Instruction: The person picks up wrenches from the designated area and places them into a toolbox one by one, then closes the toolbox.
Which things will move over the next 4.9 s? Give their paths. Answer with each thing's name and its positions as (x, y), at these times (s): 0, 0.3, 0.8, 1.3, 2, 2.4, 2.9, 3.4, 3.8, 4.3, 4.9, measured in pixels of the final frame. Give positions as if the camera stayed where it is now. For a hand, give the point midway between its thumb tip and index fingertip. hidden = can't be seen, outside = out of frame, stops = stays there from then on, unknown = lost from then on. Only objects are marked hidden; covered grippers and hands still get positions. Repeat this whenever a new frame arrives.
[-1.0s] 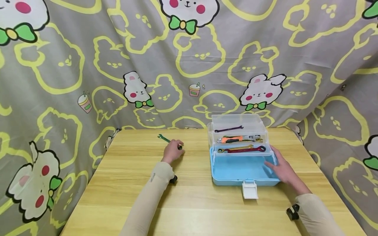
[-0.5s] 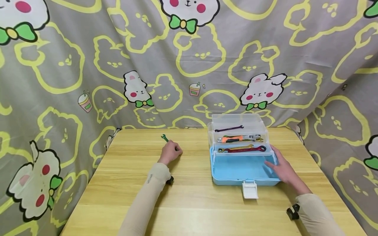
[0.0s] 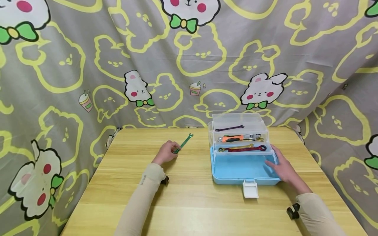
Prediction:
green wrench: (184, 144) (184, 144) (184, 143) (184, 142) (184, 142) (184, 141) (184, 136) (185, 126) (189, 122) (199, 121) (208, 121)
left hand: (179, 153) (177, 154) (177, 150) (177, 147) (178, 144) (177, 144) (176, 139) (175, 130) (179, 126) (188, 124) (199, 122)

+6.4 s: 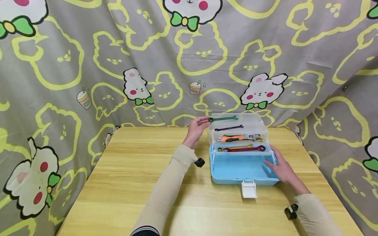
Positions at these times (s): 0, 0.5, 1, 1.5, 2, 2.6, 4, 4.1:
green wrench: (223, 119) (227, 117) (228, 117) (228, 116) (233, 120) stops
left hand: (211, 120) (213, 120) (213, 119) (215, 119) (216, 120) (213, 121) (215, 141) (216, 140)

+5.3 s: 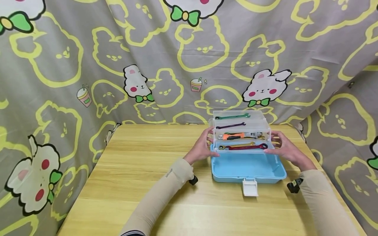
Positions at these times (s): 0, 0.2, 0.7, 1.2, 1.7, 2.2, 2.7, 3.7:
left hand: (218, 141) (218, 141) (218, 144) (219, 140) (216, 133) (218, 133) (218, 137) (216, 136)
right hand: (268, 142) (270, 143) (273, 146) (275, 150) (283, 141) (280, 132) (280, 135) (284, 134)

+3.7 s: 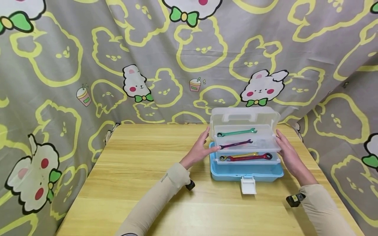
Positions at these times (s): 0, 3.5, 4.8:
blue toolbox with clear lid: (245, 151) (248, 157) (247, 158)
left hand: (215, 135) (212, 158) (213, 161)
right hand: (281, 134) (285, 155) (283, 158)

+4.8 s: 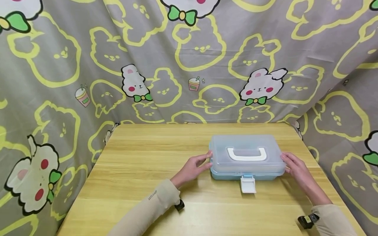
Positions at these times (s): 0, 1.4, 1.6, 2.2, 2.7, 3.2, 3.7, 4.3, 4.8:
blue toolbox with clear lid: (246, 157) (241, 147) stops
left hand: (213, 160) (213, 146) (213, 145) (222, 143) (222, 143) unknown
right hand: (282, 156) (274, 144) (274, 143) (276, 141) (274, 160) (251, 171) (248, 171) (248, 169) (248, 167)

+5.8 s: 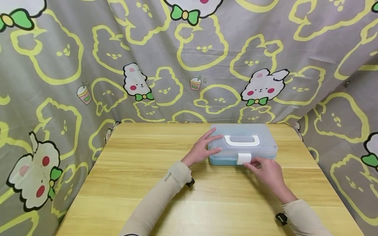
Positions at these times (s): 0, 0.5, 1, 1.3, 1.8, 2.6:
right hand: (249, 167) (251, 155) stops

